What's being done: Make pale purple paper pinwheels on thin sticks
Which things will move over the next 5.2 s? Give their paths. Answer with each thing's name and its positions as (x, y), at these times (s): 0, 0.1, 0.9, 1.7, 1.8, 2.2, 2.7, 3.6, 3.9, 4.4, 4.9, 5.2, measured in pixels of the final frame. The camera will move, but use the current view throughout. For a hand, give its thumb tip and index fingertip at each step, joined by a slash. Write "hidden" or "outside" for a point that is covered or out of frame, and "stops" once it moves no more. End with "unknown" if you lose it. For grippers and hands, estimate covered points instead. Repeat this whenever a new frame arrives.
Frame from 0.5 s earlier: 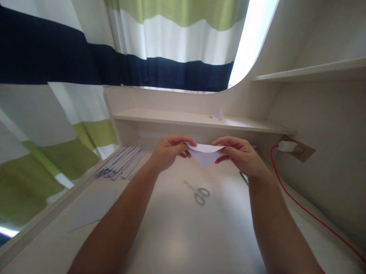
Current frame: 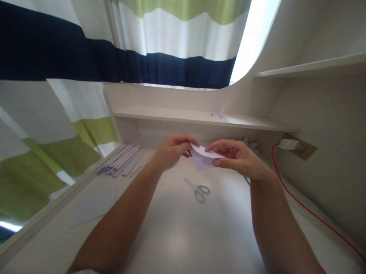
creased pale purple paper square: (205, 156) (204, 157) (211, 146) (200, 143) (199, 141) (195, 142) (191, 141) (194, 141) (194, 141) (191, 139) (189, 135) (190, 130)
black-handled scissors: (198, 190) (198, 190) (198, 190) (198, 190) (198, 190) (198, 190) (196, 189) (197, 198) (200, 199) (200, 197) (203, 181) (208, 171)
left hand: (192, 148)/(199, 146) (192, 148)/(198, 145) (197, 144)/(198, 134) (197, 143)/(196, 144) (197, 143)/(196, 144) (194, 144)/(193, 142) (185, 143)/(186, 146) (188, 145)/(193, 141) (187, 145)/(192, 141) (185, 143)/(189, 138) (185, 138)/(187, 135) (185, 133)/(184, 133)
right hand: (212, 163)/(207, 152) (212, 163)/(207, 153) (217, 143)/(215, 140) (209, 148)/(212, 129) (207, 148)/(210, 132) (207, 144)/(209, 141) (205, 201)/(206, 199) (205, 205)/(210, 204) (206, 207)/(210, 204) (205, 204)/(210, 206) (202, 194)/(199, 186) (201, 179)/(206, 182)

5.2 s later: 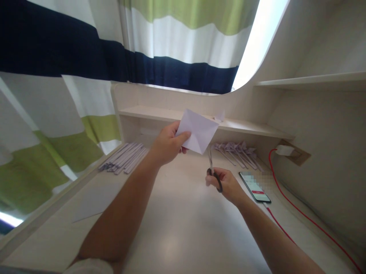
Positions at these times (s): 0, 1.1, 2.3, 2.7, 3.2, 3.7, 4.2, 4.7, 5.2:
creased pale purple paper square: (197, 131) (188, 124) (195, 127) (195, 127) (196, 127) (199, 128) (195, 124) (194, 124) (196, 126)
left hand: (192, 134)/(191, 134) (188, 123)/(184, 125) (195, 127)/(191, 126) (196, 127)/(191, 127) (198, 128)/(191, 127) (196, 128)/(193, 127) (192, 124)/(187, 124) (195, 124)/(189, 124) (194, 127)/(191, 126)
right hand: (204, 178)/(208, 181) (200, 178)/(207, 179) (199, 184)/(209, 184) (200, 183)/(205, 182) (202, 182)/(208, 183) (201, 183)/(212, 185) stops

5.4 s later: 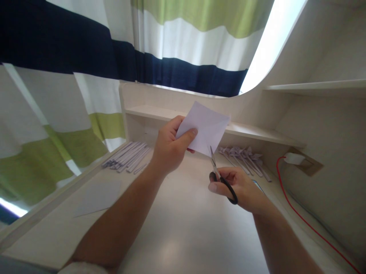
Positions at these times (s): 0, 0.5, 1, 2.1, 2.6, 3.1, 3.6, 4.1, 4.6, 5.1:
creased pale purple paper square: (202, 129) (203, 130) (194, 126) (200, 132) (200, 131) (200, 131) (200, 132) (205, 136) (204, 135) (207, 138)
left hand: (200, 130)/(197, 129) (200, 131)/(197, 129) (194, 128)/(191, 126) (199, 132)/(196, 131) (199, 132)/(196, 131) (198, 132)/(196, 131) (199, 133)/(196, 131) (204, 137)/(201, 134) (204, 136)/(201, 133) (207, 139)/(204, 135)
right hand: (206, 190)/(218, 191) (206, 189)/(220, 191) (207, 187)/(219, 192) (206, 185)/(214, 191) (206, 183)/(216, 192) (206, 182)/(218, 192) (207, 183)/(220, 192) (207, 182)/(217, 189) (207, 179)/(219, 190) (208, 179)/(218, 189)

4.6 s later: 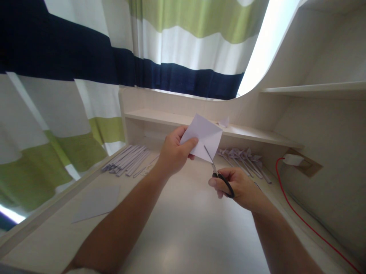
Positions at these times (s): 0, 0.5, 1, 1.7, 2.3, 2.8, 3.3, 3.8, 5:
creased pale purple paper square: (201, 139) (204, 141) (204, 141) (204, 140) (197, 135) (202, 152) (209, 164) (216, 151) (200, 134)
black-handled scissors: (216, 170) (217, 170) (217, 171) (218, 171) (219, 173) (251, 152) (238, 157) (242, 153) (216, 174)
left hand: (201, 139)/(198, 136) (204, 142)/(201, 138) (204, 141)/(201, 138) (203, 141)/(201, 138) (198, 137)/(194, 135) (200, 147)/(198, 147) (208, 158)/(206, 152) (210, 155)/(206, 162) (195, 136)/(188, 152)
right hand: (205, 182)/(218, 193) (206, 181)/(217, 192) (206, 181)/(219, 192) (207, 180)/(218, 192) (209, 186)/(219, 192) (230, 158)/(233, 162) (220, 166)/(226, 169) (224, 158)/(229, 164) (208, 188)/(220, 191)

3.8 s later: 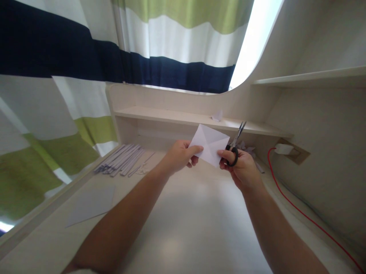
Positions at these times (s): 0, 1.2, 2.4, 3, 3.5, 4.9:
creased pale purple paper square: (209, 145) (191, 128) (193, 129) (192, 128) (190, 128) (199, 133)
black-handled scissors: (234, 145) (209, 167) (210, 166) (210, 165) (211, 164) (213, 161)
left hand: (203, 149)/(199, 157) (185, 131)/(179, 147) (187, 132)/(181, 148) (187, 132)/(181, 148) (186, 132)/(180, 148) (194, 137)/(187, 151)
right hand: (217, 151)/(221, 157) (201, 181)/(213, 184) (202, 177)/(212, 182) (201, 175)/(214, 183) (201, 175)/(215, 184) (202, 172)/(215, 181)

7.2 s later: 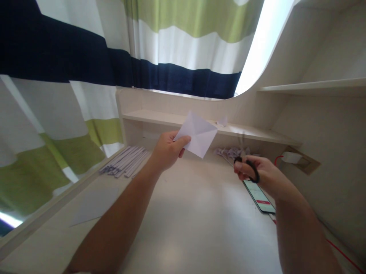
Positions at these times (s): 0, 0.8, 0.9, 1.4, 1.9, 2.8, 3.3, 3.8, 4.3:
creased pale purple paper square: (196, 135) (224, 156) (222, 152) (207, 143) (198, 130) (200, 132) stops
black-handled scissors: (244, 158) (252, 150) (247, 151) (238, 154) (222, 177) (219, 175) (219, 175) (219, 173) (218, 173)
left hand: (191, 139)/(184, 152) (217, 162)/(212, 166) (215, 158)/(209, 165) (204, 143)/(198, 152) (192, 132)/(185, 149) (195, 133)/(187, 151) stops
right hand: (229, 166)/(236, 173) (228, 154)/(230, 153) (226, 155)/(227, 153) (223, 157)/(223, 166) (212, 193)/(224, 193) (210, 191)/(221, 192) (210, 191)/(221, 193) (210, 188)/(223, 192) (209, 187)/(225, 192)

